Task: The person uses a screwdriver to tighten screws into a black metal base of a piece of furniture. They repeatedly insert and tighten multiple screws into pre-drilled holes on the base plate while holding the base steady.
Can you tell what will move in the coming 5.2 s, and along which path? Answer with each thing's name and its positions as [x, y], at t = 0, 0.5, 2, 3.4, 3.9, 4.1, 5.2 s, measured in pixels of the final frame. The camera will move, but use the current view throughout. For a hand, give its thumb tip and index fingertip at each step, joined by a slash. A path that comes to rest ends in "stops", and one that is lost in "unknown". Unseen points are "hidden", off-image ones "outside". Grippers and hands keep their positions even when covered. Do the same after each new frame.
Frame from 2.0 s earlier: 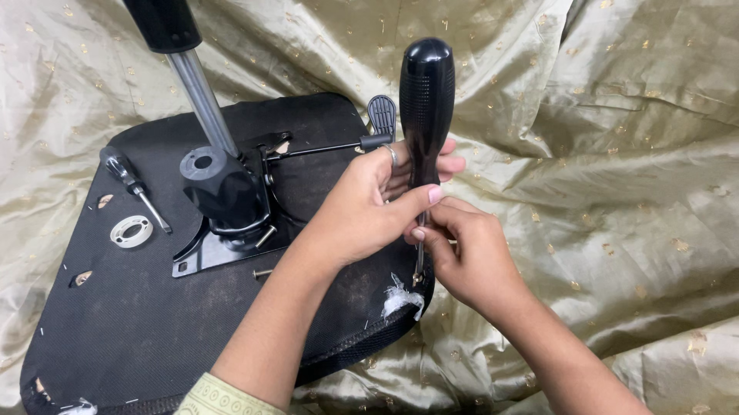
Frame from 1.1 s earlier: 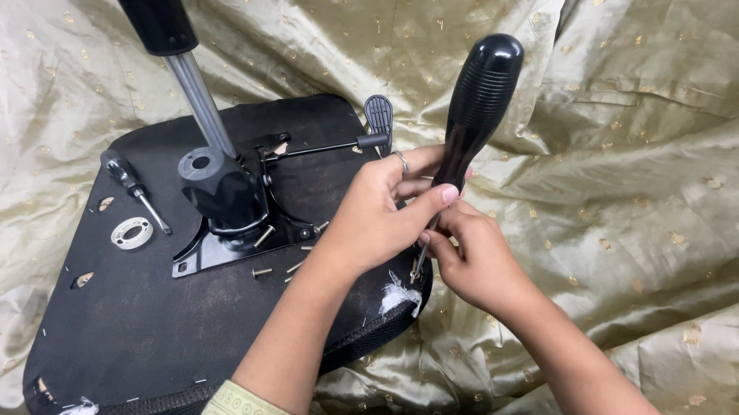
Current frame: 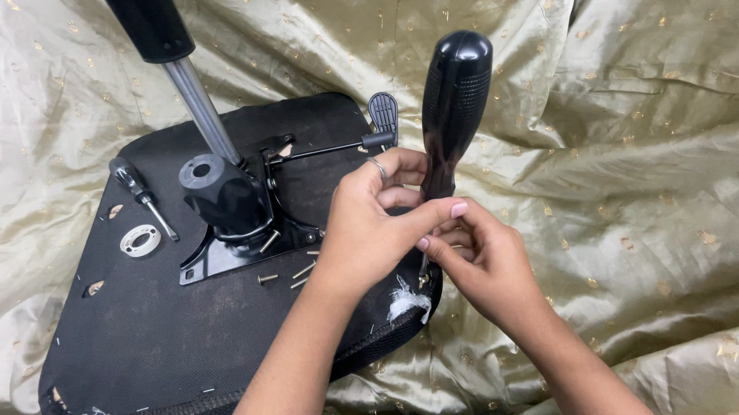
large black-handled screwdriver: [442, 161] [446, 157] [435, 171] [433, 173] [434, 169] [424, 166] [429, 172]
small metal screw: [423, 278] [424, 280] [422, 276] [426, 282] [422, 283] [422, 283] [424, 295]
left hand: [457, 205]/[439, 169] [454, 204]/[449, 155] [443, 210]/[442, 162] [456, 207]/[431, 153] [443, 212]/[428, 166] [442, 208]/[419, 164] [448, 221]/[443, 172]
right hand: [425, 242]/[430, 218] [439, 231]/[434, 220] [435, 232]/[435, 225] [430, 233]/[432, 216] [422, 243]/[423, 220] [418, 239]/[423, 222] [427, 244]/[427, 231]

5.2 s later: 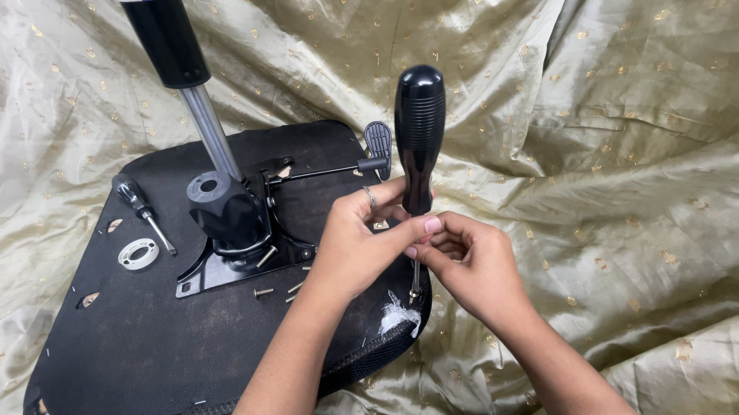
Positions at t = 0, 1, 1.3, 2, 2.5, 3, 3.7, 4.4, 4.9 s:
large black-handled screwdriver: [418, 181] [417, 171] [415, 169] [420, 173] [411, 172] [413, 174] [418, 174] [410, 163] [420, 160]
left hand: [436, 224]/[430, 181] [433, 220]/[426, 169] [435, 211]/[424, 175] [427, 204]/[414, 170] [418, 207]/[415, 157] [426, 214]/[405, 175] [430, 215]/[410, 178] [429, 199]/[424, 172] [416, 194]/[434, 163]
right hand: [416, 248]/[416, 236] [419, 247]/[417, 238] [407, 252]/[414, 237] [414, 252]/[413, 237] [415, 248]/[415, 242] [409, 246]/[414, 235] [409, 252]/[413, 228] [402, 248]/[412, 232] [418, 232]/[410, 225]

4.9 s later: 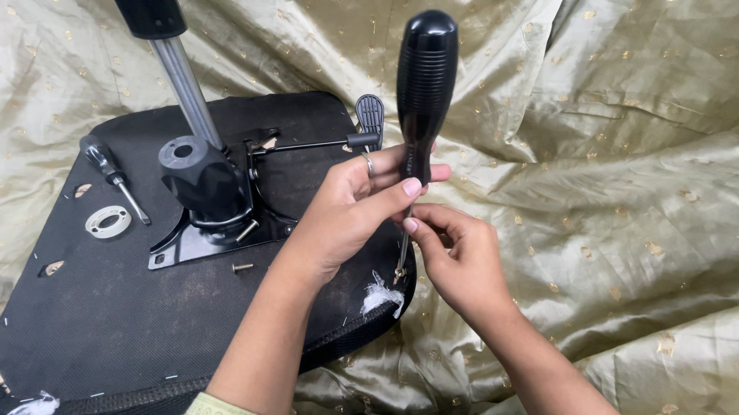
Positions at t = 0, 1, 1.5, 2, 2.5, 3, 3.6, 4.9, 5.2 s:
large black-handled screwdriver: [418, 146] [423, 152] [407, 154] [422, 155] [416, 150] [406, 159] [433, 157] [422, 151] [423, 153]
left hand: [416, 181]/[433, 151] [423, 197]/[413, 154] [415, 198]/[414, 158] [428, 202]/[411, 173] [420, 199]/[423, 178] [418, 211]/[414, 186] [428, 210]/[427, 189] [421, 207]/[424, 187] [421, 214]/[422, 195]
right hand: [410, 221]/[402, 213] [405, 220]/[398, 209] [407, 224]/[404, 210] [406, 226]/[407, 206] [407, 225]/[402, 216] [406, 232]/[408, 220] [407, 230]/[412, 214] [401, 239]/[400, 217] [404, 235]/[404, 223]

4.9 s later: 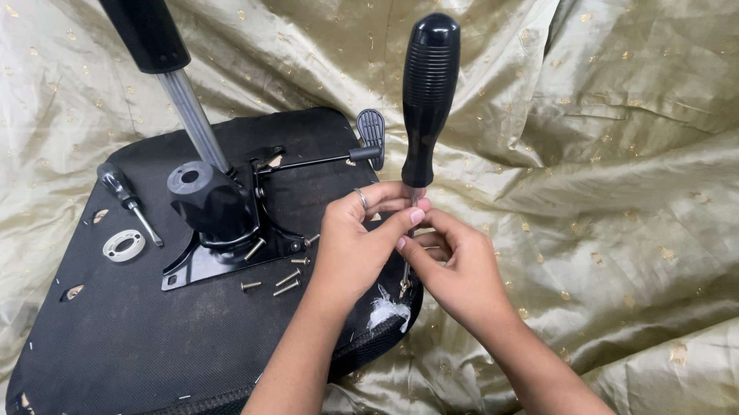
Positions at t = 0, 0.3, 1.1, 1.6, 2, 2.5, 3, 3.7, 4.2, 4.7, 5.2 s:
large black-handled screwdriver: [420, 153] [422, 156] [408, 157] [420, 155] [419, 152] [414, 151] [419, 158] [425, 156] [408, 151] [403, 156] [439, 159]
small metal screw: [404, 285] [406, 287] [408, 283] [406, 278] [399, 279] [392, 286] [388, 289] [393, 288] [398, 287] [402, 291] [406, 292]
left hand: [421, 209]/[424, 189] [421, 217]/[422, 198] [425, 218]/[428, 185] [428, 214]/[424, 197] [408, 207]/[413, 185] [406, 206]/[415, 189] [414, 219]/[409, 192] [420, 218]/[418, 193] [405, 205]/[419, 184] [419, 218]/[408, 198] [372, 262]/[397, 236]
right hand: [404, 242]/[404, 220] [408, 238]/[408, 226] [415, 237]/[410, 222] [406, 237]/[410, 223] [401, 240]/[410, 213] [399, 235]/[395, 221] [397, 245]/[402, 238] [390, 249]/[400, 217] [403, 239]/[397, 230] [398, 244]/[401, 220] [418, 241]/[410, 231]

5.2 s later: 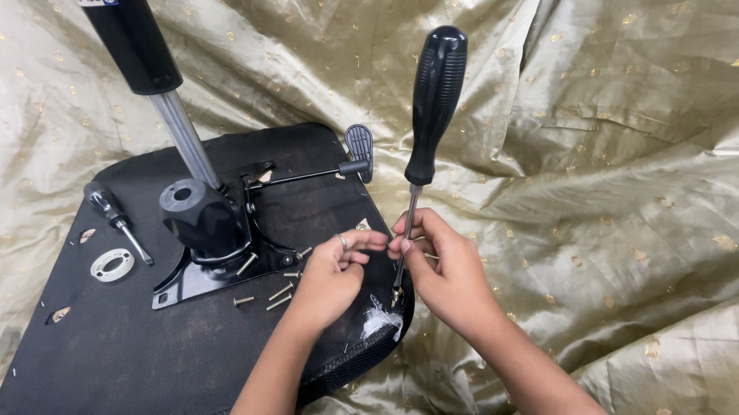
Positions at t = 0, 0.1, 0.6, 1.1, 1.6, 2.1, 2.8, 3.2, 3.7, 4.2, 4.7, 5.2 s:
large black-handled screwdriver: [421, 161] [424, 161] [428, 161] [470, 147] [465, 158] [464, 158] [482, 159] [477, 162] [462, 166] [421, 166] [419, 166] [418, 171]
small metal screw: [396, 293] [396, 293] [394, 290] [391, 285] [390, 282] [387, 290] [385, 284] [385, 282] [388, 285] [388, 296] [390, 294] [393, 288]
left hand: [361, 264]/[385, 238] [361, 283]/[384, 256] [392, 298]/[394, 281] [391, 290]/[390, 286] [397, 285]/[380, 282] [386, 290]/[390, 286] [386, 281]/[383, 279] [389, 282]/[382, 276] [392, 286]/[385, 280] [389, 219]/[385, 170] [413, 218]/[399, 176] [412, 223]/[402, 192]
right hand: [404, 241]/[396, 232] [399, 243]/[401, 235] [409, 237]/[401, 194] [436, 222]/[430, 184] [435, 230]/[429, 197] [428, 230]/[424, 207] [428, 228]/[431, 211] [421, 233]/[424, 214] [416, 234]/[415, 219] [401, 240]/[393, 224] [388, 250]/[397, 240] [390, 253]/[395, 232]

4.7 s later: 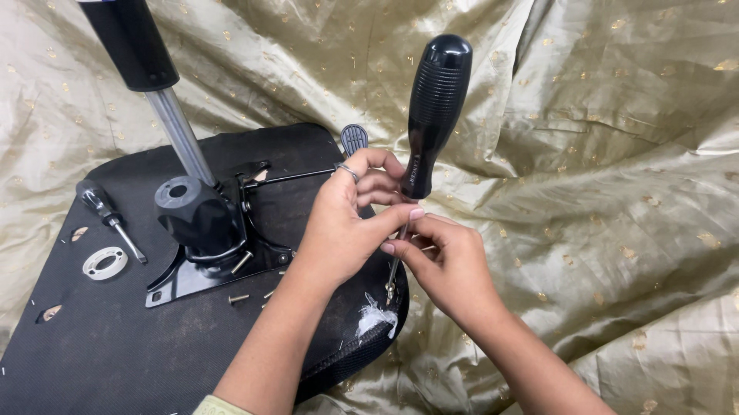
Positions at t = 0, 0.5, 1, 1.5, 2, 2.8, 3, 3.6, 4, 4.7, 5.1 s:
large black-handled screwdriver: [421, 163] [420, 168] [448, 167] [469, 167] [456, 172] [498, 149] [501, 155] [480, 166] [458, 172] [437, 167] [420, 167]
small metal screw: [389, 289] [393, 284] [392, 285] [399, 286] [393, 280] [301, 238] [298, 253] hidden hidden hidden hidden
left hand: [415, 214]/[401, 172] [413, 219]/[405, 188] [417, 219]/[423, 189] [371, 271]/[397, 245] [409, 287]/[404, 271] [303, 241]/[304, 235] [296, 256]/[301, 246] [339, 249]/[346, 235] [366, 254]/[370, 245] [367, 259]/[374, 246] [360, 264]/[369, 254]
right hand: [389, 246]/[397, 236] [390, 249]/[396, 228] [408, 243]/[410, 237] [429, 234]/[417, 221] [421, 238]/[410, 225] [436, 218]/[430, 203] [435, 211]/[436, 199] [421, 209]/[424, 206] [410, 216]/[417, 218] [397, 212]/[402, 209] [386, 217]/[394, 212]

